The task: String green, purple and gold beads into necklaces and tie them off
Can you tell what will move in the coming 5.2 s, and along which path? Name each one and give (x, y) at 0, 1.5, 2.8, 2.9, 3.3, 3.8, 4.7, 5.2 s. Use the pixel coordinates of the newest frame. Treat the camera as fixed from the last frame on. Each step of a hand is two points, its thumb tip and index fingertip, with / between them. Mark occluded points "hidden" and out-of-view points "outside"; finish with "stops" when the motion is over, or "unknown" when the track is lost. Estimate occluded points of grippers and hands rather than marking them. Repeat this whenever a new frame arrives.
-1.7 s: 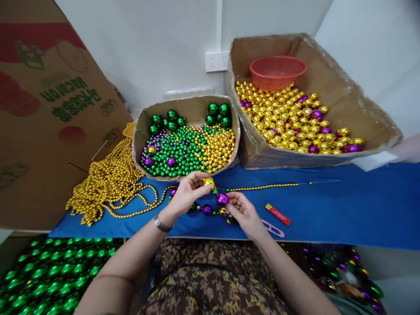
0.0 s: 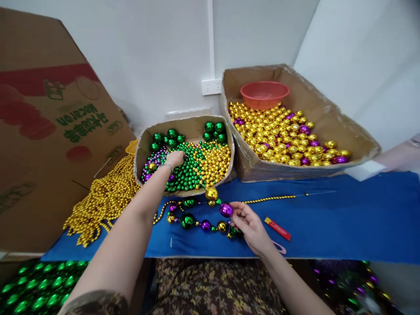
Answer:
green, purple and gold bead necklace: (197, 224) (197, 224) (190, 220) (189, 221) (194, 219) (194, 224) (183, 218) (184, 219)
long beading needle: (220, 204) (235, 198) (300, 116) (310, 118) (330, 150) (266, 168) (371, 163) (303, 173)
large gold bead: (211, 194) (224, 189) (254, 216) (254, 216) (237, 217) (239, 224) (228, 214) (231, 216)
large purple bead: (226, 210) (240, 203) (251, 229) (251, 229) (220, 222) hidden hidden (215, 213)
small purple bead: hidden (221, 185) (254, 212) (254, 212) (247, 213) (243, 226) (233, 212) (240, 219)
left hand: (183, 162)/(185, 159) (219, 182)/(215, 179) (237, 238)/(235, 214) (233, 236)/(233, 221) (190, 224)/(196, 221) (240, 232)/(241, 212) (230, 220)/(229, 209) (189, 147)/(187, 146)
right hand: (232, 214)/(230, 206) (246, 206)/(245, 198) (270, 174)/(257, 171) (282, 167)/(269, 164) (308, 174)/(299, 168) (260, 201)/(250, 195) (337, 172)/(337, 171) unknown

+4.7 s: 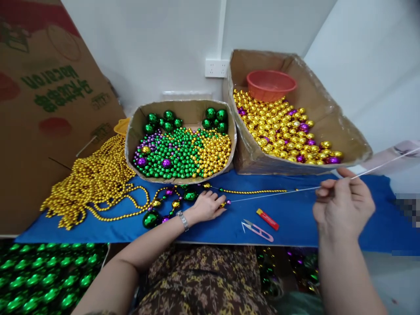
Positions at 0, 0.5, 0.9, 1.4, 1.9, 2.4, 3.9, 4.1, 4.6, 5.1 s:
long beading needle: (381, 165) (306, 170) (275, 172) (251, 171) (233, 175) (218, 180) (220, 195) (217, 181) (218, 180) (212, 179)
small purple bead: (228, 202) (235, 208) (235, 208) (235, 208) hidden hidden hidden hidden hidden hidden
large green bead: hidden hidden hidden (193, 119) (202, 132) (208, 155) (212, 181) (224, 193) (225, 191) (221, 193)
left hand: (225, 209)/(224, 199) (190, 132)/(188, 131) (172, 114)/(165, 114) (200, 133)/(199, 120) (201, 120)/(204, 127) (205, 145)/(206, 149) (215, 183)/(210, 173) (211, 175)/(212, 168) (198, 158)/(199, 156) (205, 166)/(206, 164)

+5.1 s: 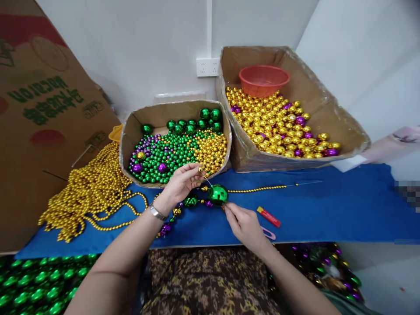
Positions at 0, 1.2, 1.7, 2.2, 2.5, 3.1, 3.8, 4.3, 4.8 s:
green, purple and gold bead necklace: (177, 211) (177, 211) (177, 211) (177, 211) (177, 211) (178, 212) (178, 209) (187, 210) (181, 218)
long beading needle: (208, 181) (216, 191) (231, 214) (234, 211) (242, 188) (377, 164) (346, 164) (346, 141) (375, 159)
large purple bead: (209, 203) (209, 203) hidden hidden hidden (210, 200) (206, 211) (207, 212) (205, 216)
large green bead: (218, 195) (227, 204) (230, 219) (229, 223) (232, 224) (236, 216) (241, 209) (246, 216) (235, 211)
small gold bead: (200, 170) (209, 183) (227, 211) (234, 212) (238, 213) (247, 215) (260, 212) (252, 218) (241, 210)
left hand: (200, 169)/(201, 166) (212, 184)/(210, 178) (224, 212)/(224, 212) (240, 211)/(237, 213) (232, 202)/(234, 197) (229, 231)/(233, 213) (158, 212)/(169, 201) (254, 225)/(255, 205) (240, 217)/(239, 204)
right hand: (227, 208)/(223, 213) (238, 219)/(232, 220) (237, 225)/(235, 225) (233, 219)/(227, 213) (245, 210)/(237, 207) (335, 196)/(318, 197) (313, 195)/(301, 191) (303, 186)/(288, 181) (341, 174)/(331, 174)

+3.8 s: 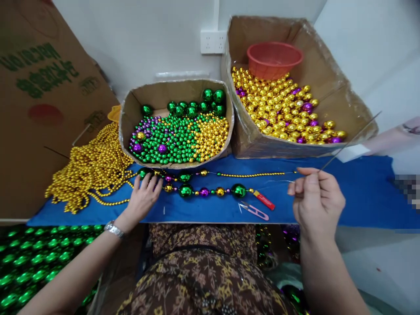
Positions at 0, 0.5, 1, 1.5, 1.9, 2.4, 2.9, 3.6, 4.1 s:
green, purple and gold bead necklace: (177, 190) (186, 190) (180, 198) stops
long beading needle: (350, 142) (355, 114) (380, 141) (295, 151) (278, 153) (251, 157) (238, 162) (231, 168) (225, 172)
large purple bead: (204, 192) (205, 192) (203, 195) (199, 199) stops
small gold bead: (256, 193) (248, 199) (238, 192) (241, 190) (241, 190) (241, 190) (241, 190) (241, 190) hidden
left hand: (158, 190)/(169, 181) (250, 205)/(252, 187) (237, 198)/(237, 187) (194, 146)/(196, 143) (185, 136)/(185, 135) (201, 135)/(202, 134) (211, 147)/(212, 146) (182, 146)/(183, 139) (175, 149)/(174, 142)
right hand: (311, 174)/(299, 170) (302, 163)/(288, 158) (342, 157)/(332, 157) (283, 170)/(277, 166) (270, 174)/(263, 169) (253, 180)/(246, 174) (250, 182)/(242, 177) (247, 188)/(239, 183) (240, 191)/(233, 185)

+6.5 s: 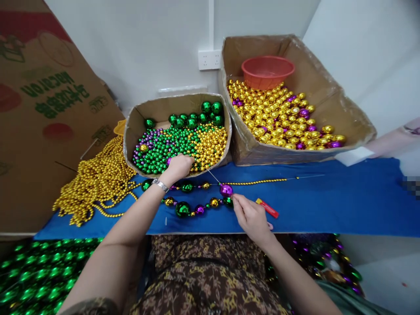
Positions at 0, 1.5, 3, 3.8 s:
long beading needle: (216, 179) (211, 183) stops
small green bead: hidden (202, 172) (213, 182) (214, 184)
large gold bead: (144, 149) (144, 149) (185, 161) (199, 174)
left hand: (192, 166)/(193, 167) (205, 174)/(207, 172) (181, 157)/(184, 155) (195, 167)/(203, 166)

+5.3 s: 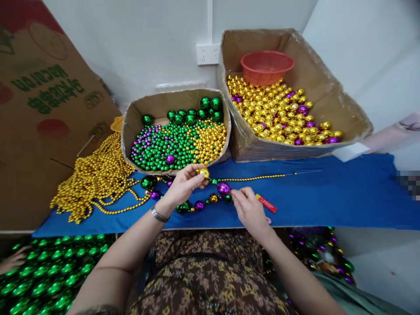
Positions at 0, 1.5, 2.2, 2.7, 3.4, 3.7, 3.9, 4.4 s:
long beading needle: (218, 184) (227, 180) (223, 183) (223, 184) (247, 185) (254, 177) (257, 168) (265, 153)
large purple bead: (223, 189) (231, 187) (229, 191) (229, 191) (251, 189) (254, 194) stops
small green bead: (214, 182) (225, 178) (222, 180) (220, 180) hidden hidden hidden hidden
large gold bead: (204, 174) (217, 168) (214, 172) (213, 174) (246, 179) (252, 186) hidden hidden
small purple bead: hidden hidden (199, 159) (201, 160) (240, 176) hidden hidden hidden
left hand: (205, 175)/(206, 167) (171, 134)/(167, 135) (198, 157)/(200, 155) (201, 158)/(200, 158) (243, 173)/(240, 172) (253, 174)/(251, 174) (266, 164)/(263, 163) (252, 198)/(255, 182)
right hand: (235, 196)/(228, 193) (237, 192)/(236, 183) (236, 195)/(234, 184) (237, 196)/(234, 185) (255, 192)/(251, 182) (257, 188)/(251, 179) (254, 180)/(248, 175) (265, 174)/(258, 172)

